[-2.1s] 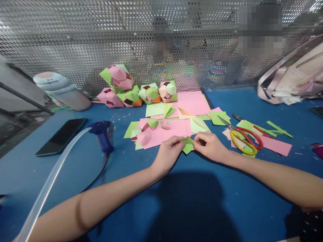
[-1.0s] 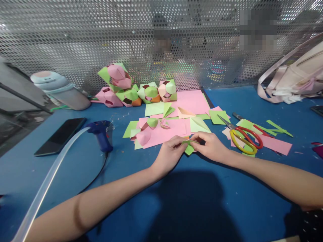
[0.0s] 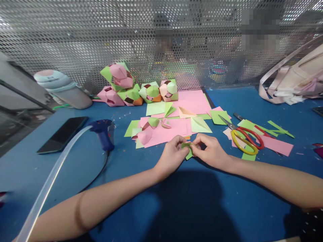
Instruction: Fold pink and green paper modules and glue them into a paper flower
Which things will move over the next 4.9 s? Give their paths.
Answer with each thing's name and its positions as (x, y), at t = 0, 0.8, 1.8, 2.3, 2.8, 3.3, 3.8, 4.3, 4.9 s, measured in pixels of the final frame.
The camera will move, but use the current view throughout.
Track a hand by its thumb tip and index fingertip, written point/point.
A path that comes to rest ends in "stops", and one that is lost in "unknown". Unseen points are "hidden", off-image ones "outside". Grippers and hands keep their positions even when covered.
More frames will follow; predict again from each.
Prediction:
green and pink folded paper module: (189, 151) (189, 150) (191, 152) (192, 154) (191, 153) (202, 177) outside outside (149, 161)
blue hot glue gun: (103, 131) (103, 131) (103, 131) (103, 131) (103, 131) (103, 131) (102, 130) (121, 122) (188, 153)
left hand: (189, 148)/(187, 146) (191, 144)/(190, 145) (191, 144)/(194, 149) (192, 147)/(192, 150) (193, 151)/(193, 149) (199, 172)/(200, 171) (180, 236)/outside outside (150, 163)/(150, 160)
right hand: (193, 146)/(196, 150) (193, 145)/(195, 149) (193, 143)/(192, 146) (193, 144)/(191, 147) (193, 146)/(192, 149) (156, 124)/(155, 123) (88, 143)/(106, 133) (107, 124)/(110, 130) (179, 168)/(182, 167)

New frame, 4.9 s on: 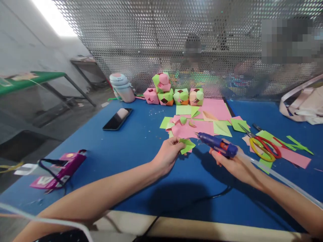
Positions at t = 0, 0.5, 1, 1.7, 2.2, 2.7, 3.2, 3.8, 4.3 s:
green and pink folded paper module: (187, 146) (201, 154) (205, 157) (198, 147) (199, 149) stops
blue hot glue gun: (218, 145) (216, 142) (215, 144) (221, 155) stops
left hand: (188, 147)/(188, 145) (203, 152)/(201, 151) (208, 151)/(205, 153) (198, 144)/(195, 145) (199, 146)/(197, 147) stops
right hand: (213, 153)/(214, 153) (206, 148)/(208, 148) (207, 150)/(209, 148) (219, 160)/(220, 159) (220, 163)/(221, 163) stops

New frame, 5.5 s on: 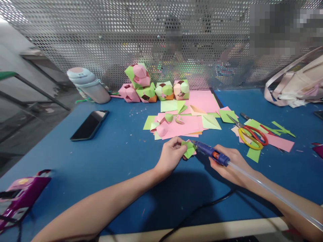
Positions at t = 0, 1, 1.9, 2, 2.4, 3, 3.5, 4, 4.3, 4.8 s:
green and pink folded paper module: (189, 149) (191, 152) (202, 172) (205, 176) (208, 184) (210, 188) (212, 191) (213, 187) (211, 182) (207, 171)
blue hot glue gun: (212, 153) hidden (219, 150) stops
left hand: (190, 146)/(186, 148) (191, 146)/(186, 150) (203, 164)/(197, 167) (206, 167)/(200, 172) (209, 175)/(206, 178) (208, 175)/(209, 178) (207, 178)/(209, 183) (211, 176)/(209, 180) (209, 175)/(204, 176) (207, 169)/(201, 172)

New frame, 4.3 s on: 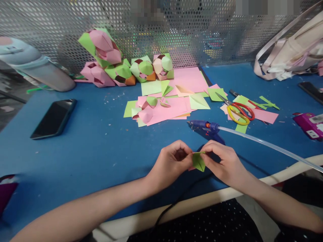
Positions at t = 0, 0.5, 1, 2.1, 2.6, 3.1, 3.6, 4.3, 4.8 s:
green and pink folded paper module: (198, 161) (194, 152) (195, 158) (192, 156) (186, 147) (182, 143) stops
blue hot glue gun: (206, 128) (206, 128) (206, 128) (206, 128) (206, 128) (208, 144) (206, 148) stops
left hand: (196, 155)/(191, 157) (194, 149)/(188, 153) (197, 154)/(195, 152) (192, 148)/(193, 152) (186, 139)/(185, 142) (182, 136)/(181, 139) stops
right hand: (203, 156)/(202, 159) (200, 159)/(199, 152) (203, 155)/(202, 160) (215, 154)/(213, 159) (205, 135)/(205, 130) (207, 150)/(210, 148) (208, 153)/(210, 151) stops

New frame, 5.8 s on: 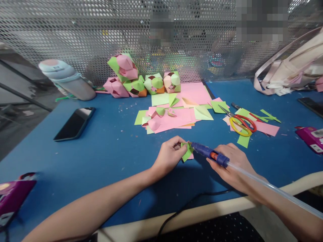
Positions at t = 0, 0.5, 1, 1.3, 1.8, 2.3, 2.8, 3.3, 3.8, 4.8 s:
green and pink folded paper module: (187, 152) (188, 152) (187, 152) (188, 152) (188, 151) (186, 148) (189, 153) (195, 163) (196, 163) (198, 166)
blue hot glue gun: (210, 154) (212, 154) (209, 155) (209, 155) (212, 155) (215, 134) stops
left hand: (188, 145)/(187, 147) (187, 145)/(187, 148) (187, 145)/(187, 148) (187, 145)/(187, 147) (188, 145)/(187, 148) (185, 140)/(183, 144) (189, 145)/(186, 149) (196, 155)/(193, 158) (195, 153)/(195, 158) (198, 156)/(198, 161)
right hand: (211, 159)/(215, 159) (212, 159)/(216, 160) (212, 160)/(215, 161) (211, 160)/(215, 160) (211, 159)/(215, 160) (214, 140)/(215, 139) (223, 145)/(225, 142) (199, 156)/(200, 157) (199, 155)/(199, 157) (202, 157)/(201, 162)

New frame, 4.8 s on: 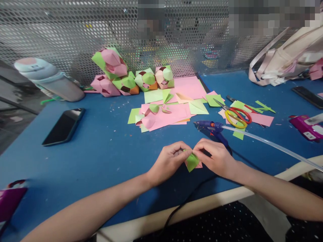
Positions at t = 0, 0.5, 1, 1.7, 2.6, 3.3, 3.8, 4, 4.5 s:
green and pink folded paper module: (193, 161) (195, 160) (191, 152) (190, 154) (184, 144) (182, 147) stops
blue hot glue gun: (211, 129) (211, 129) (211, 129) (211, 129) (215, 131) (205, 152) stops
left hand: (193, 151)/(193, 156) (192, 154)/(191, 157) (191, 150)/(188, 146) (191, 147)/(191, 149) (183, 138)/(183, 141) (183, 140)/(183, 143) stops
right hand: (197, 151)/(196, 157) (197, 152)/(194, 155) (198, 148)/(196, 151) (198, 151)/(195, 148) (213, 138)/(213, 136) (209, 155)/(211, 154) stops

